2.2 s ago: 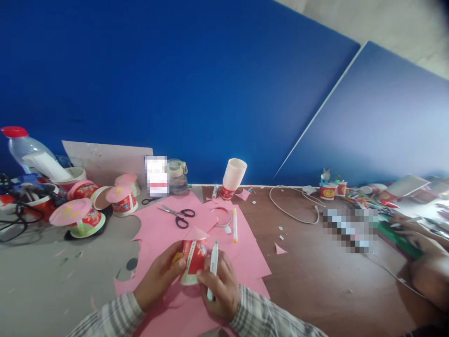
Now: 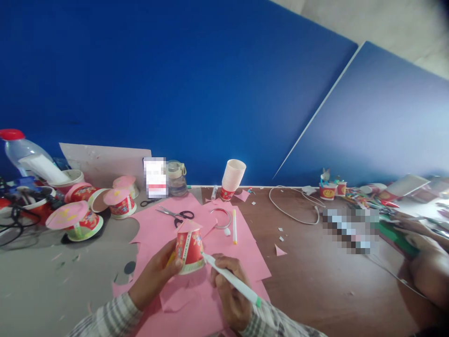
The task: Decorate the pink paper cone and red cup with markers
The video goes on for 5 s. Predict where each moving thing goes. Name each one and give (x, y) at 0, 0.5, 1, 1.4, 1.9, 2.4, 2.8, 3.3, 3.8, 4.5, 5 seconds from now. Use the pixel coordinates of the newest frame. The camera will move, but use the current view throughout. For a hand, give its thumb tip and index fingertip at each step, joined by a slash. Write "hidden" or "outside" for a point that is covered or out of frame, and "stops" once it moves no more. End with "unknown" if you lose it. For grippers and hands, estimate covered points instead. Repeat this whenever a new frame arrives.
white marker with green end: (233, 280) (231, 277) (228, 275) (227, 273) (230, 270) (229, 273) (228, 271) (224, 273) (226, 273) (227, 276) (227, 272)

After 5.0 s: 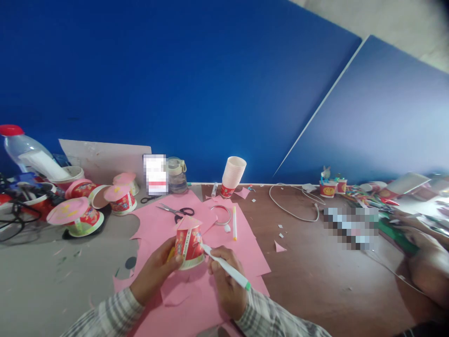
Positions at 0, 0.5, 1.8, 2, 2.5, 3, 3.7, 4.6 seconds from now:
white marker with green end: (227, 268) (226, 270) (215, 293) (216, 290) (214, 289) (213, 287) stops
right hand: (214, 260)/(209, 255) (212, 264)/(208, 258) (200, 292)/(193, 279) (201, 288)/(194, 279) (198, 285)/(192, 275) (198, 283)/(192, 275) (200, 280)/(192, 270) (200, 281)/(192, 271)

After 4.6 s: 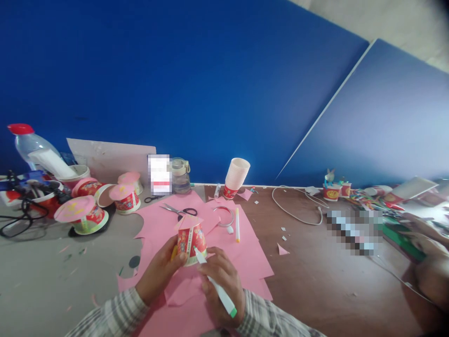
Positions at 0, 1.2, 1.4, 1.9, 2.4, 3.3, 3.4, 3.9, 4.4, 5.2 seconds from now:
red paper cup with pink cone top: (192, 241) (189, 239) (189, 239) (188, 238) (189, 238) (189, 238) (188, 237) (187, 235) (185, 232) (194, 231)
white marker with green end: (217, 286) (221, 290) (219, 288) (221, 284) (217, 290) (221, 288) (224, 276) (225, 252) (217, 256) (227, 284)
left hand: (189, 253)/(190, 238) (186, 251)/(189, 238) (186, 251)/(188, 237) (185, 250)/(189, 238) (185, 250)/(189, 236) (184, 250)/(188, 237) (184, 250)/(188, 236) (183, 248)/(186, 231) (187, 243)/(185, 232) (175, 262)/(185, 253)
right hand: (204, 281)/(197, 272) (205, 285)/(198, 277) (205, 283)/(197, 275) (208, 279)/(200, 270) (202, 284)/(196, 274) (206, 287)/(202, 270) (211, 275)/(209, 257) (215, 255)/(214, 239) (208, 260)/(206, 242) (224, 304)/(211, 273)

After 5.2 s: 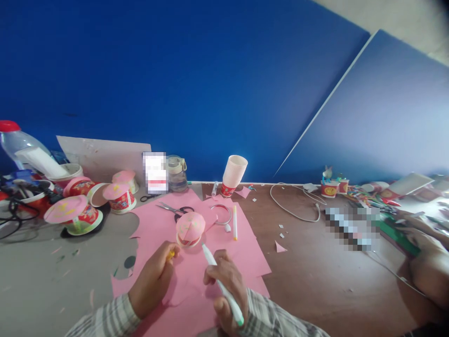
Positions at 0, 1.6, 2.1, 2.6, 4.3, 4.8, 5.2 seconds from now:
white marker with green end: (223, 286) (213, 269) (229, 250) (226, 223) (202, 224) stops
white marker with yellow end: (235, 223) (235, 223) (235, 223) (235, 223) (235, 217) (239, 219) (219, 262)
yellow marker cap: (171, 255) hidden (202, 253) (225, 203) (198, 209) stops
right hand: (220, 306)/(207, 274) (213, 256)/(202, 271) (229, 241)/(222, 250) (219, 232)/(221, 214) (233, 226)/(235, 216) (238, 214)/(236, 212) (237, 221)/(235, 220)

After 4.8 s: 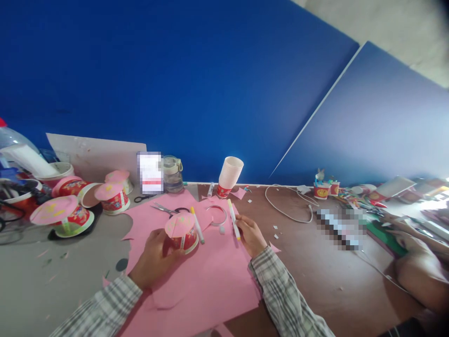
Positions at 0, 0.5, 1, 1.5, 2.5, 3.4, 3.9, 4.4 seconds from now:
white marker with yellow end: (234, 220) (213, 264) (208, 250) (213, 253) (225, 262) (211, 274) (210, 276) (208, 278)
right hand: (233, 215)/(231, 213) (232, 222)/(230, 221) (213, 262)/(223, 263) unknown

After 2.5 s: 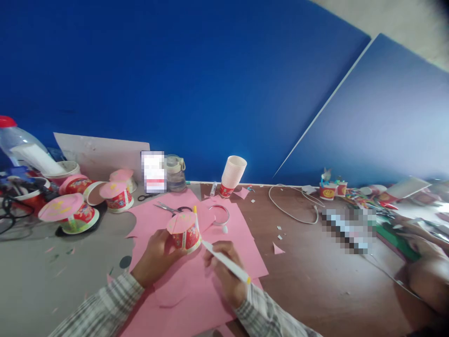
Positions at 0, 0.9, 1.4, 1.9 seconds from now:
white marker with yellow end: (227, 262) (212, 275) (211, 277) (210, 278)
right hand: (215, 254)/(216, 251) (199, 266)/(196, 258) stops

